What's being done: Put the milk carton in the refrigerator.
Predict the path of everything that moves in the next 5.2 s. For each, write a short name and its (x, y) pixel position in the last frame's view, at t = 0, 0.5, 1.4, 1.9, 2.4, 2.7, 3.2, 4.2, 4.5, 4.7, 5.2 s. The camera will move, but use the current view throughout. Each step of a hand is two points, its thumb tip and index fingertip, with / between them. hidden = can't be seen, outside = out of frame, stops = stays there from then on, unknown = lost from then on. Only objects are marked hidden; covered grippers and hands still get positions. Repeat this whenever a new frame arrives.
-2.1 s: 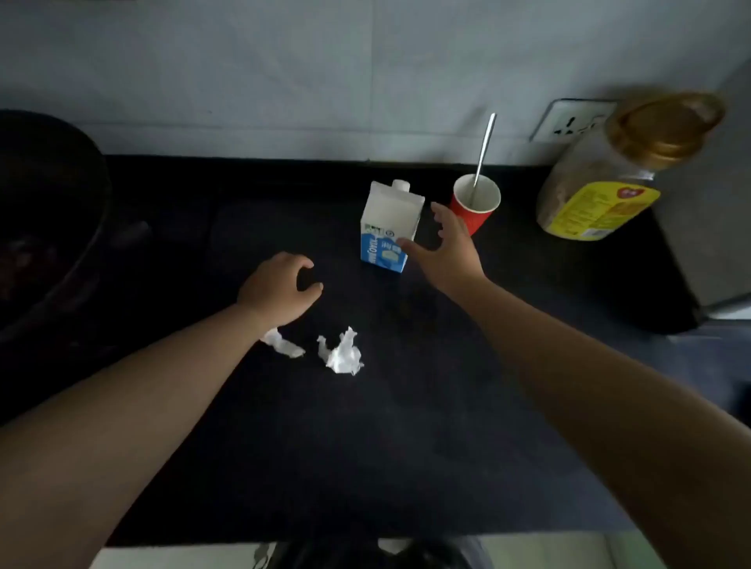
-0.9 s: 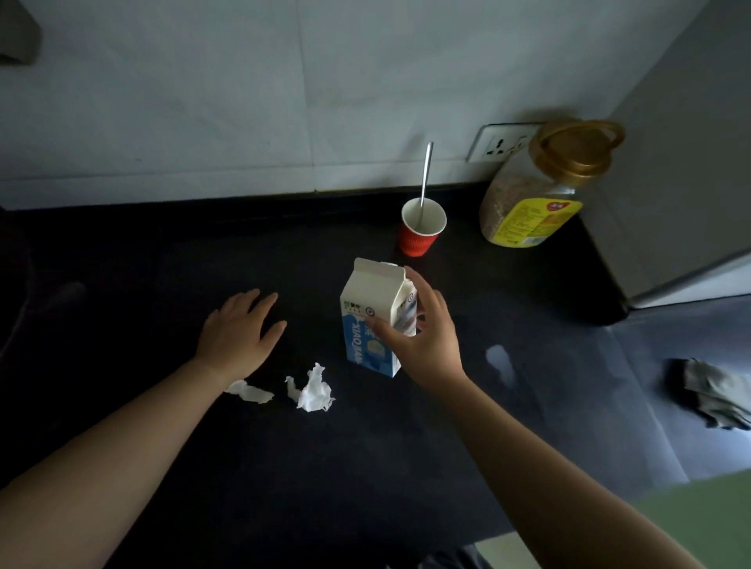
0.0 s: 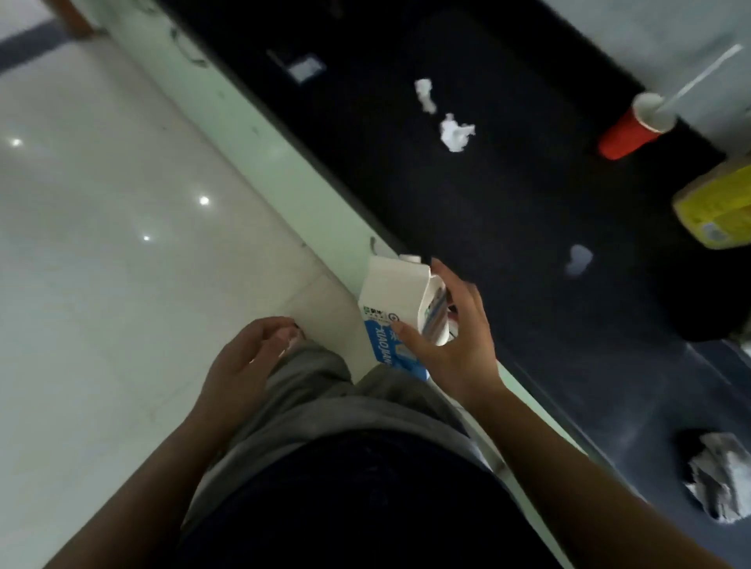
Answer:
blue and white milk carton: (401, 314) outside outside outside outside outside outside outside outside outside outside
left hand: (281, 332)/(299, 323) outside outside outside outside outside outside outside unknown
right hand: (395, 327)/(434, 265) outside outside outside outside outside outside outside outside outside outside

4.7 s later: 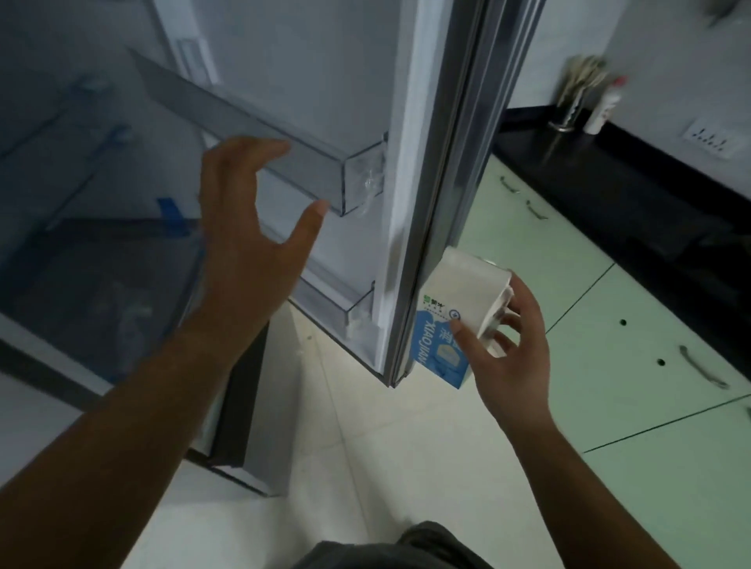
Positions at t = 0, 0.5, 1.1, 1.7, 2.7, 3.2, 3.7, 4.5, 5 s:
blue and white milk carton: (459, 316) (542, 212) (483, 160) (472, 133) outside outside outside outside hidden
grey refrigerator door: (340, 164) (344, 90) (352, 65) (391, 52) (391, 52) (391, 52) (391, 52) (391, 52) (399, 7)
left hand: (324, 201)/(290, 150) (449, 131)/(436, 117) (432, 92)/(429, 75) (377, 139)/(363, 113) outside outside outside (125, 151)/outside (395, 99)/(388, 56)
right hand: (455, 324)/(504, 278) (516, 235)/(558, 195) (470, 187)/(504, 157) (448, 180)/(455, 146) outside outside outside (278, 57)/(259, 42) (451, 70)/(449, 55)

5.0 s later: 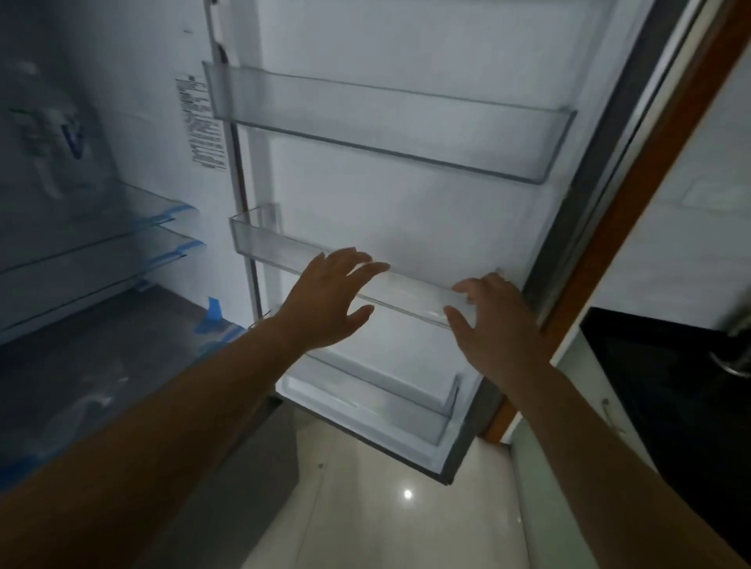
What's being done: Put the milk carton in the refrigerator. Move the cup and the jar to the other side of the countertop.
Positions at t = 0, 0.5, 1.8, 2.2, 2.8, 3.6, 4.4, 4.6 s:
grey refrigerator door: (405, 223) (373, 236) outside outside outside outside hidden hidden
left hand: (372, 309)/(381, 264) (329, 320)/(336, 284) outside outside outside unknown
right hand: (444, 302)/(455, 282) (403, 340)/(408, 324) outside outside outside unknown

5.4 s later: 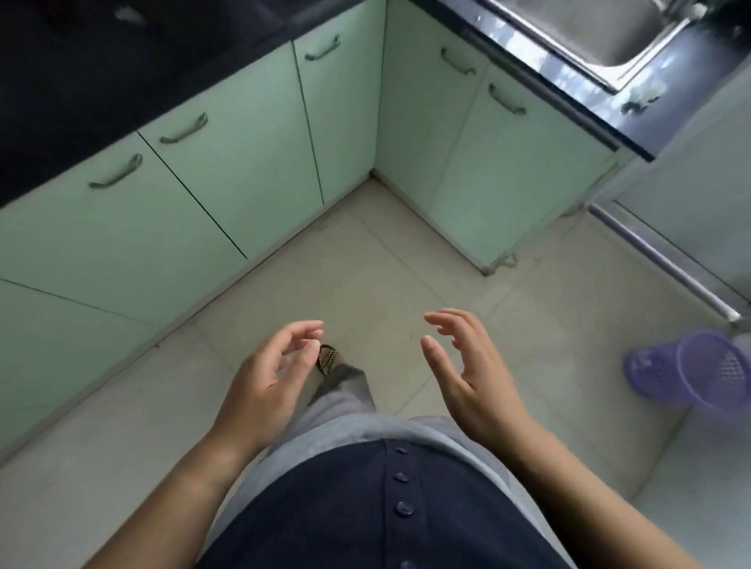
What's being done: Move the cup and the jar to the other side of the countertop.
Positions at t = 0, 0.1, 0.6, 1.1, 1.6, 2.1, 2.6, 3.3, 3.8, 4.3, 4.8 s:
left hand: (316, 346)/(329, 329) (285, 271)/(301, 258) (148, 115)/(169, 124) outside/(63, 3) outside outside (49, 8)/outside (42, 0)/outside outside outside outside
right hand: (426, 339)/(422, 320) (398, 267)/(395, 258) (255, 85)/(261, 98) outside outside outside outside outside outside outside outside

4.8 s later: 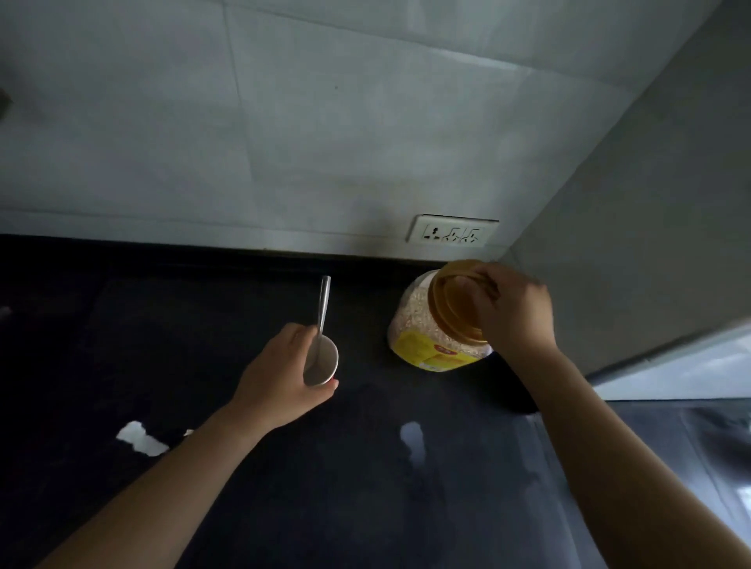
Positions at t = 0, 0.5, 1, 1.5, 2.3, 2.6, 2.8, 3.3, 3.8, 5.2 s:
red paper cup: (320, 361) (336, 493) outside hidden hidden hidden hidden hidden hidden hidden
oat jar with gold lid and yellow label: (440, 320) (447, 512) outside outside hidden hidden hidden hidden hidden hidden
metal spoon: (322, 318) (327, 432) outside hidden hidden hidden hidden hidden hidden hidden
left hand: (339, 378)/(322, 332) (363, 518)/(344, 450) outside unknown
right hand: (463, 277)/(464, 274) (486, 488)/(483, 495) outside outside unknown

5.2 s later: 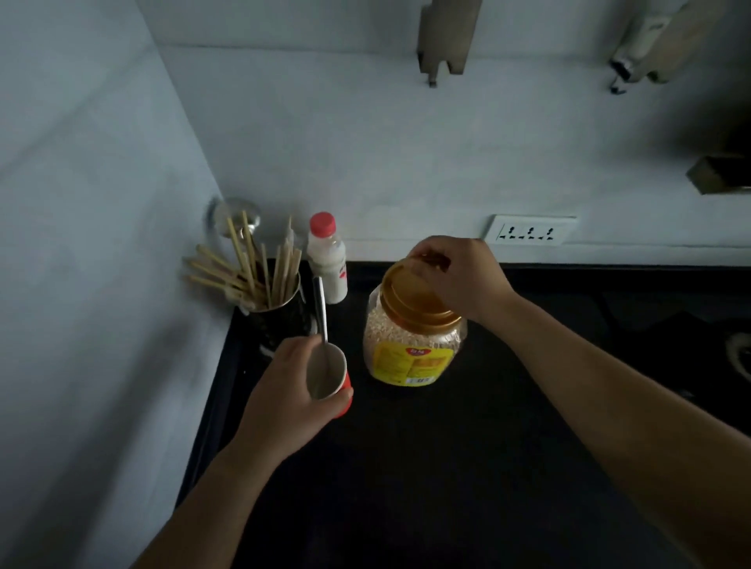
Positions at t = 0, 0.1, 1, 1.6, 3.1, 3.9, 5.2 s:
red paper cup: (331, 379) (325, 357) (334, 316) (354, 309) (312, 322) stops
oat jar with gold lid and yellow label: (412, 327) (406, 305) (384, 264) stops
metal spoon: (322, 319) (317, 309) (327, 291) (343, 288) (340, 284) (341, 289) (286, 274)
left hand: (352, 390)/(332, 339) (348, 377)/(328, 330) (350, 350)/(333, 310) (362, 337)/(346, 305) (306, 408)/(296, 381) stops
right hand: (409, 257)/(405, 258) (396, 243)/(393, 244) (404, 262)/(421, 231) (408, 373)/(421, 340) (343, 309)/(349, 289) (337, 303)/(338, 306) (284, 286)/(286, 276)

